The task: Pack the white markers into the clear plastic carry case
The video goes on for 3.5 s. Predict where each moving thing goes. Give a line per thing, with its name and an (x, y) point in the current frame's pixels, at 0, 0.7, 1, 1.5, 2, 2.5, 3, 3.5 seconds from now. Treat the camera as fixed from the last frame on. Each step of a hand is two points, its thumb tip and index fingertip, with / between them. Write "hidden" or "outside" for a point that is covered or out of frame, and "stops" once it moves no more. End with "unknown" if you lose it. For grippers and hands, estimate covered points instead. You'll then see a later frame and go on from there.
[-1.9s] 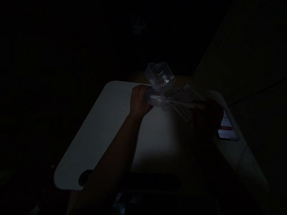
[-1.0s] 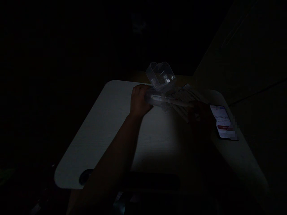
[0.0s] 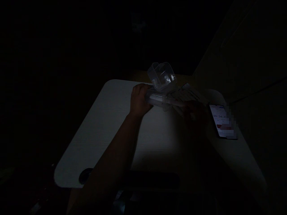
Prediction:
white marker with orange end: (166, 100) (163, 100) (163, 100) (158, 99) stops
right hand: (186, 108)/(183, 104) (182, 110)/(178, 103) (182, 111)/(177, 102) (178, 113)/(173, 101) (179, 111)/(180, 99) (178, 114)/(177, 104) (178, 114)/(178, 110) (182, 110)/(183, 106)

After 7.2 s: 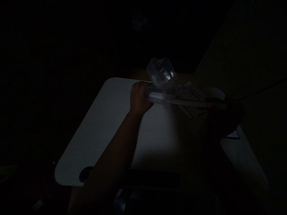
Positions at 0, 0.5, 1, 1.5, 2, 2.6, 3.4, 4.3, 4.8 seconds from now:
white marker with dark end: hidden (187, 104) (181, 104) (177, 103) (173, 103) (169, 102) (167, 103) (165, 102) (157, 100)

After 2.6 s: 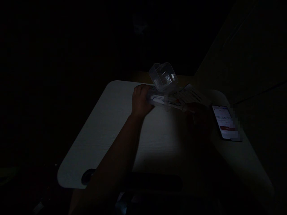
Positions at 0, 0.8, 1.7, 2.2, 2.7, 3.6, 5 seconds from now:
white marker with dark end: (170, 105) (167, 105) (166, 105) (158, 102) stops
right hand: (188, 113)/(187, 109) (186, 114)/(183, 109) (184, 113)/(179, 103) (177, 117)/(171, 104) unknown

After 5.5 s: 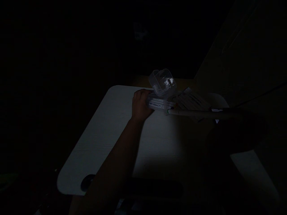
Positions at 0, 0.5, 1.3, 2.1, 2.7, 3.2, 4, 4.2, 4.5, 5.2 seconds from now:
white marker with green end: hidden (187, 114) (172, 112) (165, 111) (162, 111) (161, 110) (157, 108) stops

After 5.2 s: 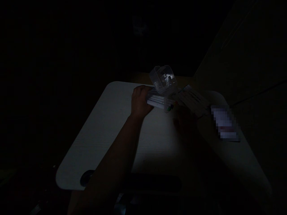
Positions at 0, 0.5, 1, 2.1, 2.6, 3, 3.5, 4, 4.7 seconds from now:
white marker: hidden hidden (184, 112) (193, 107) (189, 105) (186, 103) (183, 101) (175, 100) (166, 99)
right hand: (175, 118)/(177, 109) (177, 118)/(174, 110) (183, 114)/(181, 107) (199, 109)/(200, 101) unknown

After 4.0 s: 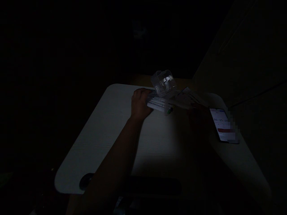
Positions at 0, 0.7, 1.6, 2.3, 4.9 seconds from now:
white marker: (174, 103) (166, 101) (159, 99) hidden hidden
right hand: (190, 110)/(191, 104) (185, 114)/(180, 105) (178, 114)/(181, 108) (176, 116)/(178, 109) unknown

